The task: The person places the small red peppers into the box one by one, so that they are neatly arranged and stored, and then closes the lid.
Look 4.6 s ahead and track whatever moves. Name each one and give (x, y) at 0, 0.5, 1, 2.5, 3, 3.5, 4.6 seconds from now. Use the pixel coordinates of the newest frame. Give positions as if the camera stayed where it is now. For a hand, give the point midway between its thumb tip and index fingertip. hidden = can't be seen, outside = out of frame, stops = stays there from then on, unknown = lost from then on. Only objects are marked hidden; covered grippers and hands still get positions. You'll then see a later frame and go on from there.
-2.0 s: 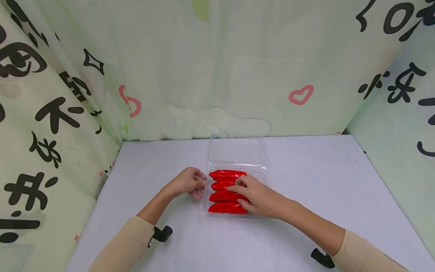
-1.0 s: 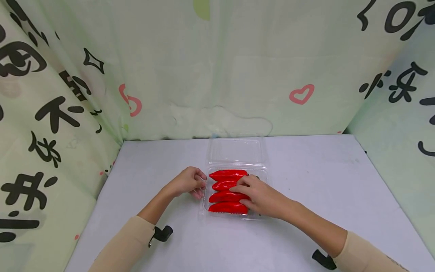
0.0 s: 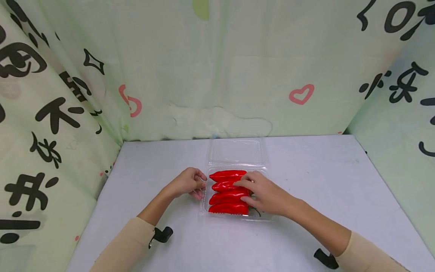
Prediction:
clear plastic clamshell box: (237, 178) (237, 178) (237, 178) (237, 179) (237, 178) (237, 175) (242, 166)
small red pepper: (230, 186) (232, 187) (232, 187) (232, 187) (232, 187) (232, 187) (237, 180)
right hand: (247, 192) (254, 173) (265, 152) (270, 144) unknown

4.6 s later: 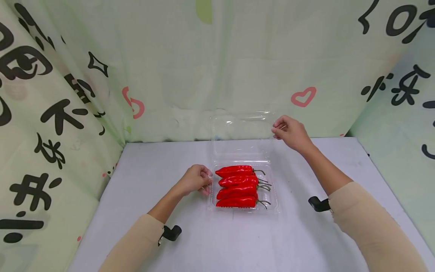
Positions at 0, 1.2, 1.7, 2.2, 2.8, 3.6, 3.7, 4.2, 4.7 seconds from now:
small red pepper: (239, 181) (241, 174) (241, 169) stops
left hand: (221, 178) (224, 169) (224, 165) (224, 162) (221, 166) (222, 173) (222, 173) (222, 177) (222, 182)
right hand: (281, 129) (290, 146) (291, 159) (290, 168) (288, 171) (287, 175) (287, 175) (288, 177) (290, 179)

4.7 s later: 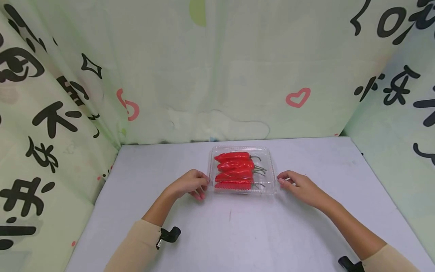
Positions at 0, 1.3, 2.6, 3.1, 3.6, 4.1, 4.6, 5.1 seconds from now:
right hand: (285, 179) (281, 191) stops

